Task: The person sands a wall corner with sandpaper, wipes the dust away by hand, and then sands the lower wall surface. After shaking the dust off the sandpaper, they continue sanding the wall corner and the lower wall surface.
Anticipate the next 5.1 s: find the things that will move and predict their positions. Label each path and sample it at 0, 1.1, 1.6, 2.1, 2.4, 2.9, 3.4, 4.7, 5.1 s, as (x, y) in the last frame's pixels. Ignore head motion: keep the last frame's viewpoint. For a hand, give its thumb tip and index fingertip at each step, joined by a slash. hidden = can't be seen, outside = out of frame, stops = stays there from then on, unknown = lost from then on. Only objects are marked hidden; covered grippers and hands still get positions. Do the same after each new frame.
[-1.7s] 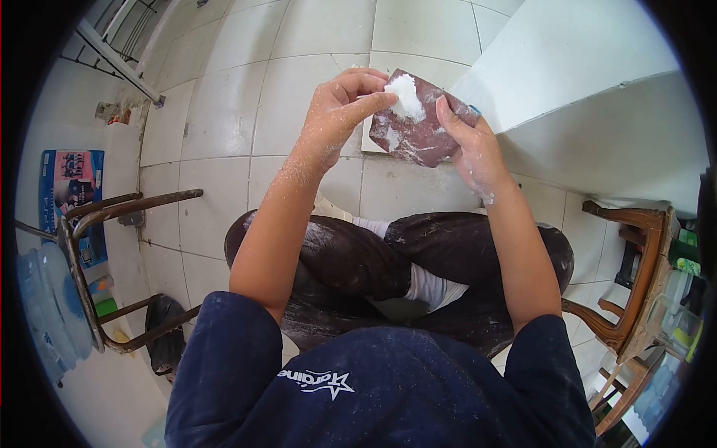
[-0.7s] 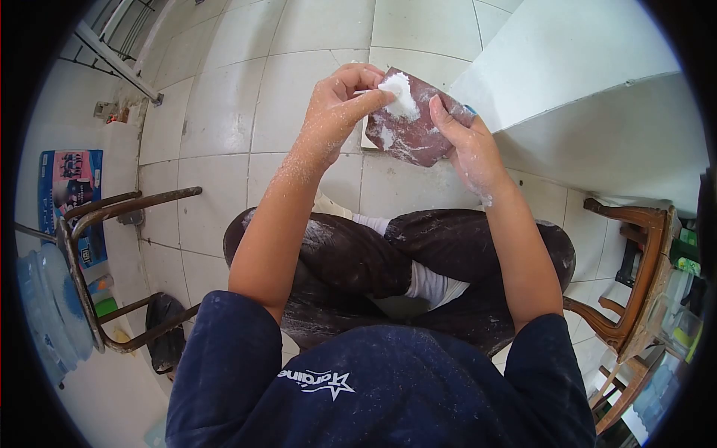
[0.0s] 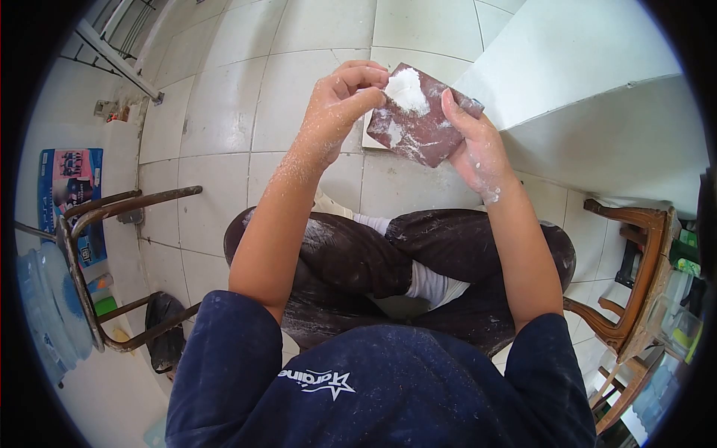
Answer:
maroon sandpaper with blue backing: (421, 114) (422, 116) hidden (679, 125) hidden hidden hidden hidden hidden
left hand: (383, 97)/(388, 86) (340, 53)/(358, 66) (309, 44)/(335, 53) (295, 37)/(323, 48) (286, 35)/(313, 49) (287, 33)/(312, 49) (263, 43)/(288, 52) (258, 43)/(290, 50) (247, 43)/(281, 49)
right hand: (451, 88)/(422, 89) (420, 124)/(418, 99) unknown

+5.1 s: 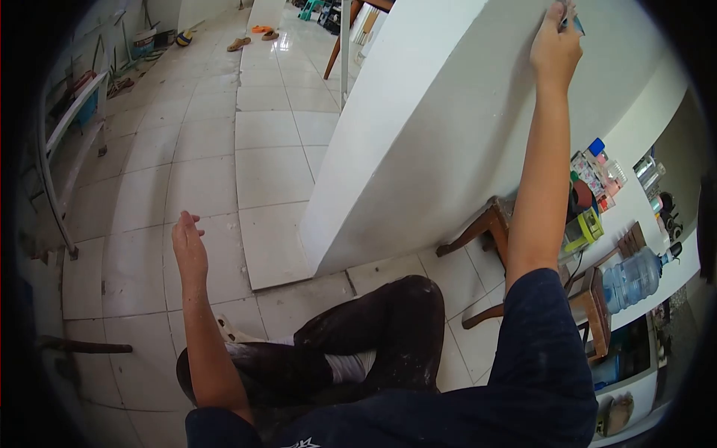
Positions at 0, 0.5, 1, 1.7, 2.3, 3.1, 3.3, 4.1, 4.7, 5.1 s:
maroon sandpaper with blue backing: (569, 19) (500, 142) (443, 181) (435, 208) (478, 208) (463, 215) (469, 208) (473, 197) (475, 209) (481, 203)
left hand: (185, 213)/(197, 218) (192, 213)/(203, 222) (206, 216)/(211, 225) (227, 223)/(227, 230) (243, 234)/(237, 237) (270, 263)/(261, 259) (267, 263)/(258, 258) (276, 289)/(260, 275) (273, 297)/(255, 287) (275, 298)/(259, 288)
right hand: (556, 8)/(563, 5) (463, 148)/(487, 142) (454, 177)/(467, 173) (443, 202)/(430, 202) (471, 202)/(464, 202) (472, 206)/(463, 205) (471, 207)/(466, 210) (477, 197)/(474, 198) (491, 204)/(489, 197) (494, 200)/(491, 192)

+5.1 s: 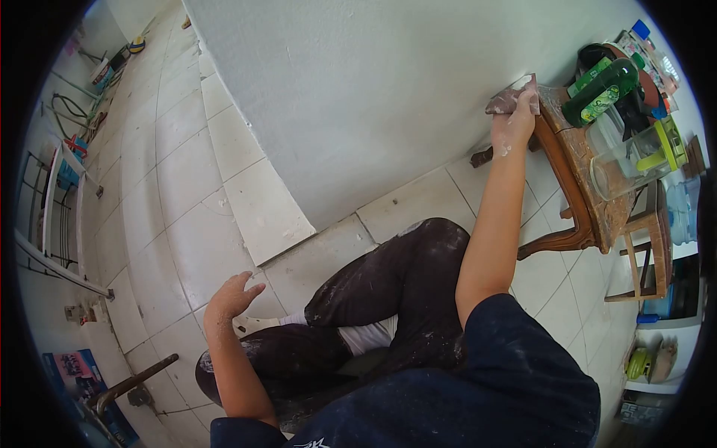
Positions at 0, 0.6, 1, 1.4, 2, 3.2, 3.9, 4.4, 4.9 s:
maroon sandpaper with blue backing: (513, 97) (489, 107) (487, 107) (484, 97) (460, 128) (448, 148) (438, 155) (445, 145) (435, 153)
left hand: (262, 285)/(249, 274) (262, 283)/(248, 271) (260, 284)/(247, 272) (260, 284)/(247, 271) (255, 283)/(241, 269) (252, 283)/(238, 267) (256, 282)/(232, 247) (256, 282)/(238, 257) (255, 284)/(239, 261)
right hand: (533, 91)/(525, 80) (506, 95)/(489, 95) (505, 93)/(495, 92) (503, 87)/(490, 81) (478, 108)/(471, 103) (442, 116)/(449, 114) (426, 129)/(434, 114) (437, 138)/(442, 120) (428, 154)/(429, 137)

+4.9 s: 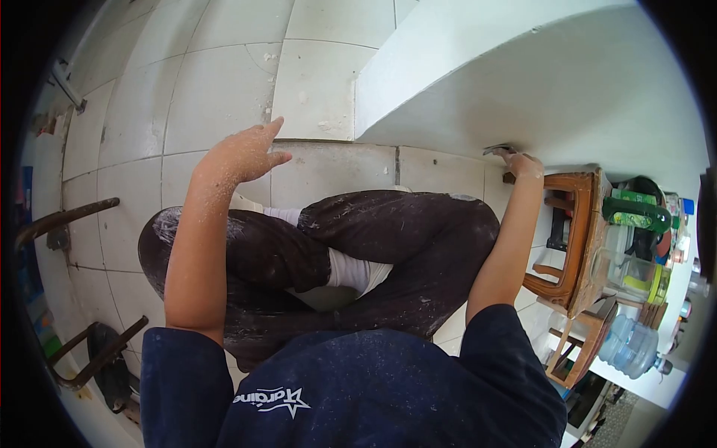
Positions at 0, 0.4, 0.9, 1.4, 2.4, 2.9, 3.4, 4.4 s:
maroon sandpaper with blue backing: (500, 151) (493, 156) (489, 158) (487, 158) (492, 157) (489, 159) (491, 159) (505, 140)
left hand: (284, 155)/(275, 120) (285, 157)/(276, 126) (284, 159)/(273, 132) (278, 155)/(267, 127) (280, 157)/(267, 132) (276, 153)/(262, 130) (278, 155)/(266, 133) (282, 159)/(268, 131)
right hand: (496, 148)/(503, 136) (513, 142)/(502, 140) (504, 144)/(492, 143) (507, 149)/(491, 142) (514, 151)/(500, 143) (508, 148)/(494, 143) (506, 153)/(493, 149) (532, 143)/(510, 131)

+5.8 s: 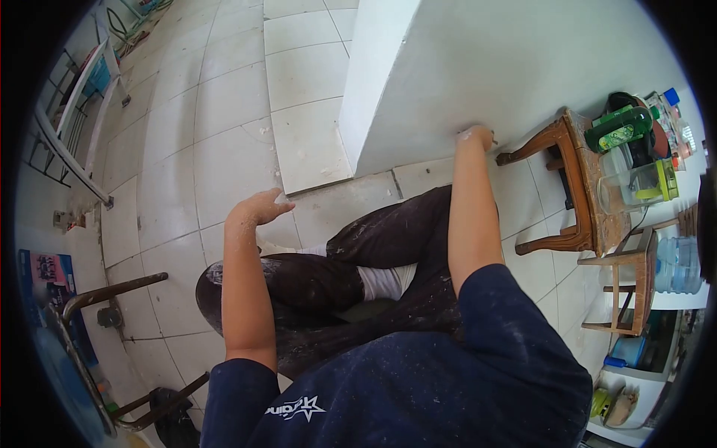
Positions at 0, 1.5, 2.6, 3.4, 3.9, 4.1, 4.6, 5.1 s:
maroon sandpaper with blue backing: (482, 136) (467, 110) (508, 105) hidden hidden hidden hidden hidden
left hand: (294, 205)/(277, 191) (294, 202)/(277, 188) (290, 203)/(273, 189) (298, 207)/(280, 194) (307, 198)/(289, 189) stops
right hand: (494, 125)/(483, 130) (483, 108)/(473, 100) (508, 101)/(505, 99) unknown

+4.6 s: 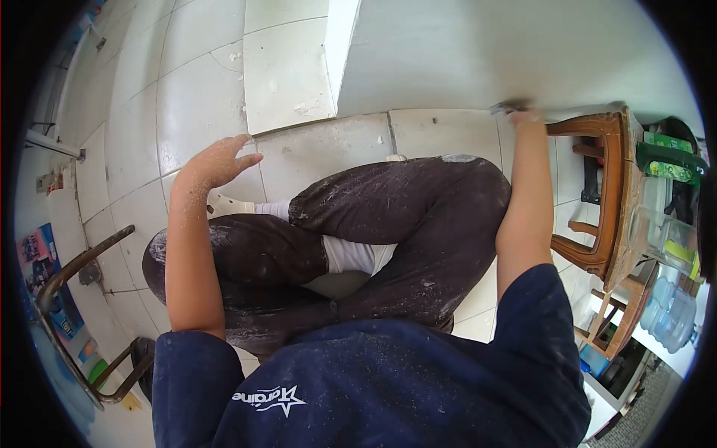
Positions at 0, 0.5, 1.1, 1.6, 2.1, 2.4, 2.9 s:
maroon sandpaper with blue backing: hidden hidden hidden hidden hidden (520, 123) (499, 112)
left hand: (258, 156)/(243, 138) (264, 157)/(250, 138) (257, 156)/(244, 136) (253, 156)/(240, 135) (252, 154)/(238, 134) (251, 153)/(240, 132) (397, 253)/(383, 180)

